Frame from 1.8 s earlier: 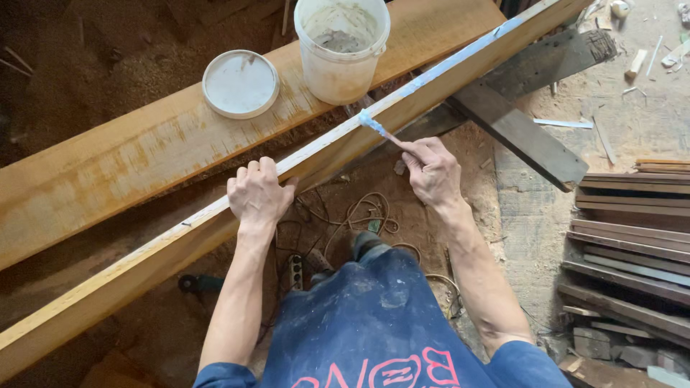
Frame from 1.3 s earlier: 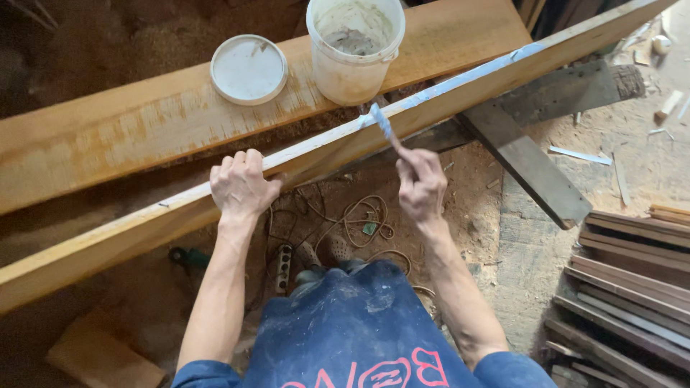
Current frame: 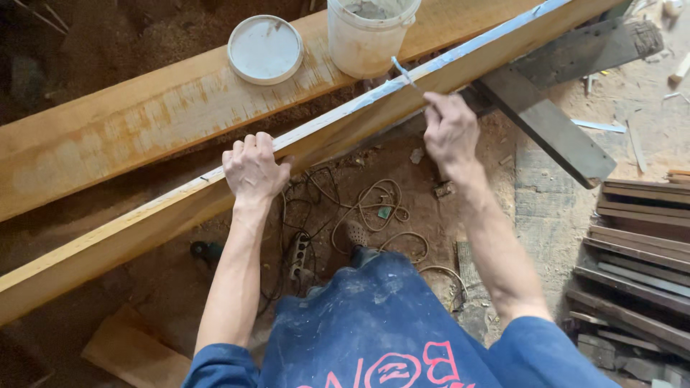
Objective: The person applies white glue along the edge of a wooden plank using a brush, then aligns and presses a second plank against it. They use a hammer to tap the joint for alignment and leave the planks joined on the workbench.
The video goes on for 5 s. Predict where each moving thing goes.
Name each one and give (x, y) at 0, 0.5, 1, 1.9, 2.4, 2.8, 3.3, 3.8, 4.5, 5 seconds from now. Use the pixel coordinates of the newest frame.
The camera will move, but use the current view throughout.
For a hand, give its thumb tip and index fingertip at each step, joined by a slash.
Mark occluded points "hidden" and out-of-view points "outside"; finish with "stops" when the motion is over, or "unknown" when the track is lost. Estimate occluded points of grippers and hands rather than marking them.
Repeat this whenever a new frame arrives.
small glue brush: (414, 85) (375, 114) (398, 105) (378, 131) (380, 124) (342, 131) (322, 140) (424, 112) (347, 152) (360, 146)
left hand: (287, 159)/(267, 149) (282, 157)/(263, 149) (280, 159)/(273, 142) (262, 167)/(272, 160) (210, 175)/(218, 179) (209, 175)/(215, 173) (205, 174)/(211, 170) (212, 181)/(212, 182) (217, 180)/(220, 174) (223, 172)/(221, 176)
right hand: (428, 109)/(425, 97) (388, 140)/(387, 124) (409, 132)/(407, 116) (396, 156)/(390, 140) (391, 155)/(388, 140) (350, 159)/(350, 140) (333, 165)/(328, 145) (430, 138)/(428, 120) (362, 173)/(360, 151) (364, 178)/(364, 160)

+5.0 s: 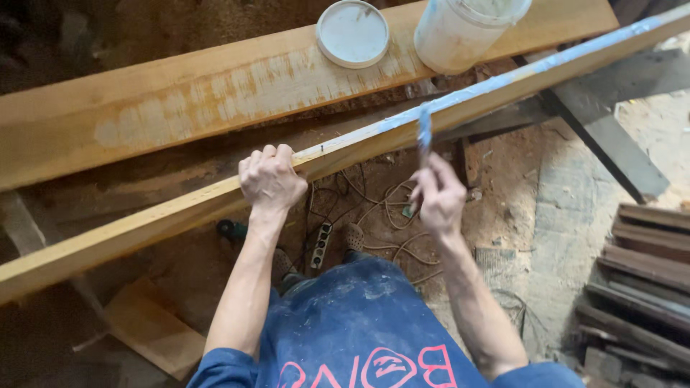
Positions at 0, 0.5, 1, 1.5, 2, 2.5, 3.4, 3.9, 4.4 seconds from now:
small glue brush: (424, 145) (368, 161) (363, 157) (362, 160) (376, 156) (489, 30) (312, 44) (272, 0) (294, 69)
white plastic glue bucket: (466, 26) (466, 26) (466, 26) (466, 26) (466, 26) (466, 26) (350, 25) (310, 53) (310, 53)
left hand: (287, 159)/(286, 162) (281, 163)/(284, 163) (281, 164)/(282, 162) (280, 164)/(283, 161) (280, 163)/(282, 162) (281, 160)/(286, 156) (303, 167)/(305, 168) (301, 172)/(301, 171) (297, 172)/(299, 171)
right hand: (425, 178)/(424, 160) (378, 189)/(379, 164) (370, 195)/(369, 170) (394, 181)/(381, 157) (391, 183)/(375, 158) (502, 62)/(505, 52) (364, 35)/(377, 47) (322, 13)/(308, 5) (308, 66)/(299, 62)

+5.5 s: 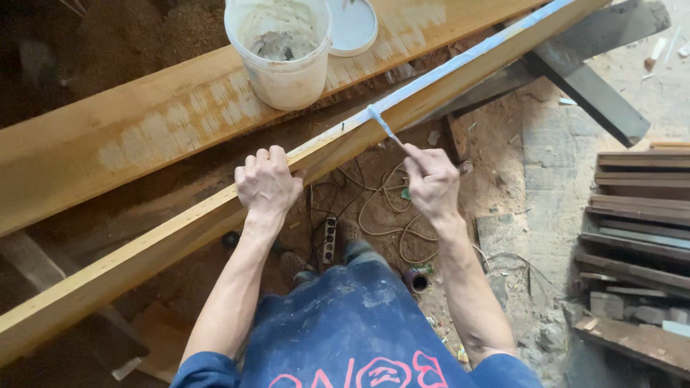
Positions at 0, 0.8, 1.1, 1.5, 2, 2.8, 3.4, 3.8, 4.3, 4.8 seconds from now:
small glue brush: (389, 133) (387, 141) (393, 139) (381, 141) (375, 146) (388, 146) (399, 128) (349, 161) (362, 143) (370, 155)
left hand: (299, 174)/(279, 163) (301, 173)/(283, 167) (302, 173)/(283, 167) (283, 171)/(281, 169) (289, 168)/(281, 169) (295, 174)/(283, 175) (288, 172)/(285, 167) (299, 175)/(281, 164) (288, 182)/(268, 175) (266, 186)/(266, 178)
right hand: (406, 161)/(406, 145) (404, 167)/(401, 152) (410, 165)/(410, 150) (398, 165)/(396, 152) (395, 171)/(391, 158) (405, 169)/(402, 149) (395, 152)/(399, 143) (343, 183)/(345, 176) (373, 174)/(373, 157) (383, 188)/(376, 169)

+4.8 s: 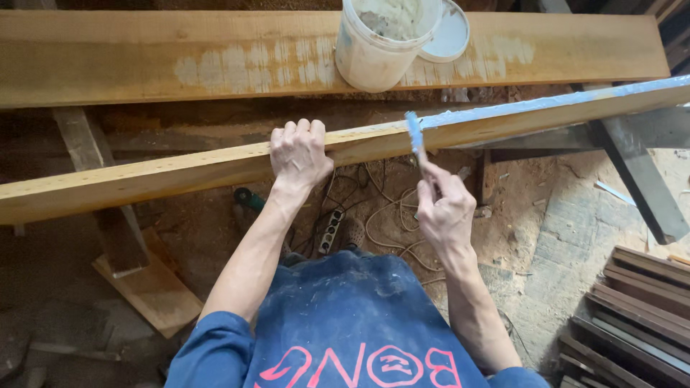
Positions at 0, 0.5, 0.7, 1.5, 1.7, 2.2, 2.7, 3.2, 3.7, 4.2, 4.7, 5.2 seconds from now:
small glue brush: (418, 148) (422, 113) (412, 69) (401, 48) (416, 25) outside (468, 8) (437, 50) (475, 18) (483, 82) (408, 142) (413, 145)
left hand: (309, 146)/(313, 139) (314, 144)/(315, 138) (312, 147)/(313, 139) (329, 153)/(331, 152) (332, 158)/(334, 155) (326, 150)/(329, 146) (318, 154)/(307, 144) (319, 153)/(304, 146) (315, 146)/(305, 143) (322, 148)/(311, 141) (325, 143)/(315, 136) (321, 139)/(311, 138)
right hand: (419, 182)/(419, 163) (428, 156)/(427, 137) (445, 96)/(441, 86) (407, 46)/(408, 34) (425, 18)/(444, 2) outside (485, 42)/(481, 37) (459, 71)/(451, 62) (485, 45)/(485, 42) (469, 120)/(483, 117) (412, 171)/(412, 154) (424, 177)/(421, 158)

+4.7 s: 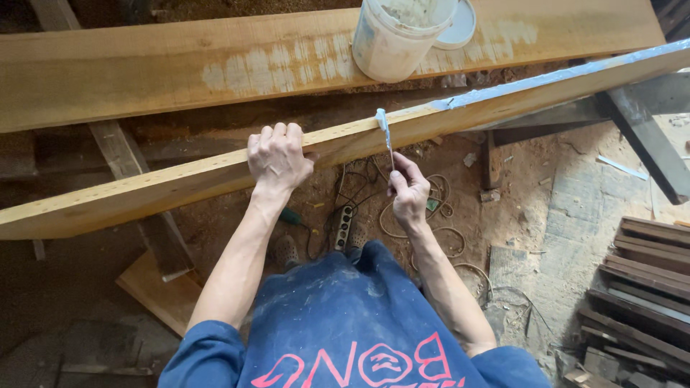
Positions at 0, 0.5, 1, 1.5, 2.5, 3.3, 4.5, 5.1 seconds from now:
small glue brush: (388, 142) (392, 145) (386, 158) (391, 134) (321, 156) (295, 151) (324, 143) (301, 157)
left hand: (305, 148)/(294, 142) (301, 144)/(291, 144) (313, 150)/(294, 140) (297, 149)/(291, 142) (254, 165)/(240, 151) (232, 156)/(232, 150) (229, 159)/(220, 157) (220, 163)/(217, 159)
right hand: (394, 171)/(394, 154) (405, 176)/(401, 158) (396, 182)/(394, 164) (407, 153)/(399, 140) (320, 181)/(325, 159) (299, 177)/(301, 157) (330, 178)/(332, 156) (310, 187)/(312, 167)

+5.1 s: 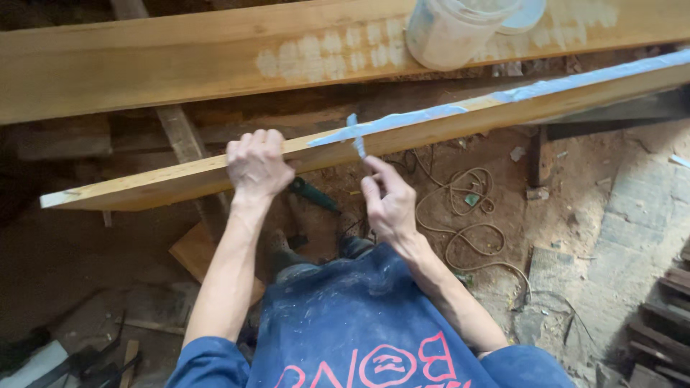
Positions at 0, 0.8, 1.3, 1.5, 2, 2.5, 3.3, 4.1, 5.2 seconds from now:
small glue brush: (360, 149) (335, 142) (266, 190) (282, 169) (299, 175) (356, 127) (333, 136) (279, 149) (238, 191)
left hand: (279, 151)/(276, 147) (227, 167)/(224, 158) (225, 167)/(221, 156) (223, 168)/(221, 157) (221, 167)/(218, 160) (233, 169)/(220, 162) (216, 166)/(214, 161) (220, 174)/(218, 163) (215, 175)/(210, 166)
right hand: (368, 180)/(371, 159) (343, 169)/(343, 146) (275, 210)/(271, 183) (295, 200)/(288, 174) (312, 201)/(306, 177) (362, 169)/(365, 148) (348, 162)/(339, 143) (305, 173)/(297, 157) (247, 218)/(240, 192)

